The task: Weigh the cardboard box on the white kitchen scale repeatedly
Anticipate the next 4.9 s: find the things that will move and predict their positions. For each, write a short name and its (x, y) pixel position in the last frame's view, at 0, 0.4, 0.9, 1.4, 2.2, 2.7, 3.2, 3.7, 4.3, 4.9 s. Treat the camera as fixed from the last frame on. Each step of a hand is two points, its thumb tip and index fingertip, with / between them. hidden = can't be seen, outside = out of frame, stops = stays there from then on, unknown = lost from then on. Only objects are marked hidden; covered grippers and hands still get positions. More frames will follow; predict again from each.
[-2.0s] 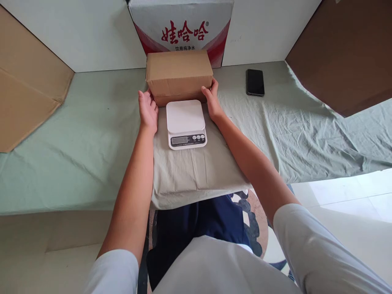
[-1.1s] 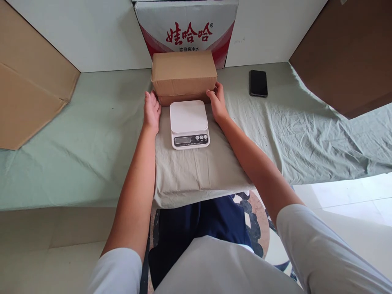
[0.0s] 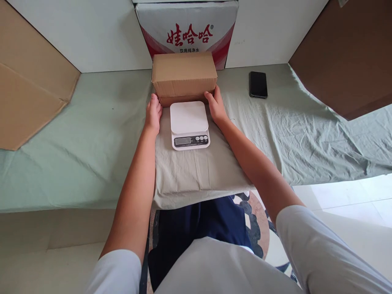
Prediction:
small brown cardboard box: (184, 78) (184, 78) (185, 78) (185, 78) (185, 77) (184, 77) (176, 47) (186, 83) (188, 96) (188, 97)
left hand: (152, 91)/(163, 89) (152, 91)/(161, 89) (153, 91)/(163, 90) (155, 92)/(163, 89) (155, 94)/(164, 89) (155, 94)/(164, 90) (146, 94)/(150, 78) (147, 129)/(151, 113) (150, 125)/(153, 117) (143, 127)/(155, 110)
right hand: (205, 89)/(207, 83) (205, 89)/(207, 83) (205, 89)/(207, 84) (204, 89)/(207, 82) (203, 90)/(207, 82) (203, 91)/(207, 82) (208, 82)/(213, 58) (211, 123)/(222, 93) (211, 128)/(221, 101) (214, 127)/(222, 103)

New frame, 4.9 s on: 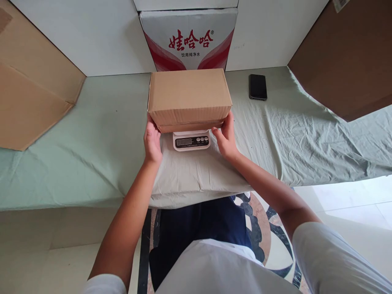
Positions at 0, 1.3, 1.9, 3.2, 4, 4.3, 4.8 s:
left hand: (146, 129)/(157, 112) (136, 123)/(158, 108) (146, 125)/(165, 112) (137, 122)/(156, 108) (141, 123)/(160, 109) (142, 123)/(159, 108) (149, 124)/(165, 109)

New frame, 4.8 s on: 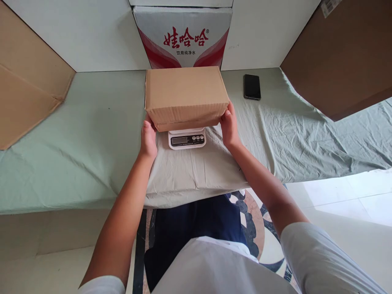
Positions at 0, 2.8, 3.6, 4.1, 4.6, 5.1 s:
small brown cardboard box: (186, 98) (180, 79) (181, 79) (181, 78) (182, 76) (177, 54)
right hand: (227, 111)/(219, 97) (209, 81)/(211, 72) (202, 90)/(203, 83) (202, 89)/(204, 82) (200, 90)/(204, 79) (207, 93)/(219, 63)

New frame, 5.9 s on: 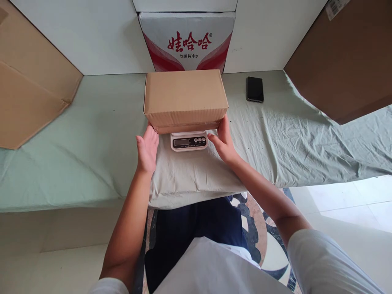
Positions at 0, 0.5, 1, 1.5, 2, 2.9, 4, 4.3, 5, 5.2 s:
left hand: (135, 134)/(159, 116) (121, 139)/(145, 117) (115, 143)/(137, 119) (124, 141)/(140, 116) (126, 141)/(142, 117) (127, 142)/(143, 118) (128, 142)/(145, 119) (128, 143)/(146, 119) (128, 142)/(149, 119) (128, 141)/(150, 119)
right hand: (209, 136)/(220, 107) (225, 126)/(234, 104) (227, 124)/(230, 104) (226, 124)/(224, 103) (226, 124)/(224, 103) (226, 122)/(222, 104) (224, 122)/(219, 104) stops

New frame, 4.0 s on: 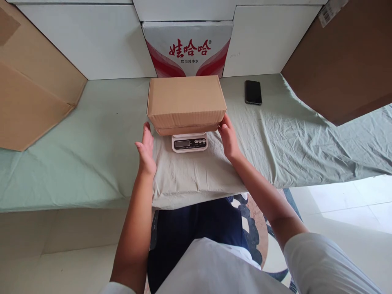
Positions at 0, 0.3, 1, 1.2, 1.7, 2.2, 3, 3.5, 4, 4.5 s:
left hand: (131, 144)/(147, 121) (132, 144)/(149, 122) (131, 144)/(151, 121) (132, 143)/(152, 121) (132, 143)/(152, 122) (140, 144)/(154, 123) (142, 143)/(155, 123) stops

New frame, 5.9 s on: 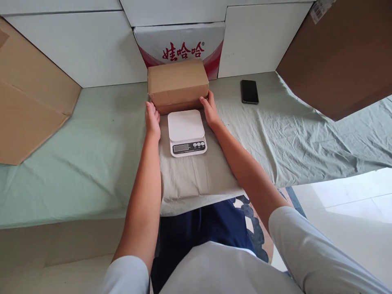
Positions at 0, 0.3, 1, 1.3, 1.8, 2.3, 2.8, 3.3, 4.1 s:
left hand: (141, 99)/(152, 97) (143, 99)/(154, 97) (129, 103)/(144, 100) (132, 100)/(149, 95) (142, 100)/(156, 96) (141, 98)/(160, 95) (141, 98)/(159, 95) (140, 98)/(158, 94) (129, 123)/(151, 107)
right hand: (202, 96)/(202, 90) (199, 97)/(203, 91) (206, 95)/(206, 89) (204, 94)/(203, 90) (203, 94)/(202, 91) (204, 94)/(202, 90) (203, 95)/(201, 91) (202, 95)/(202, 90) (207, 114)/(211, 91)

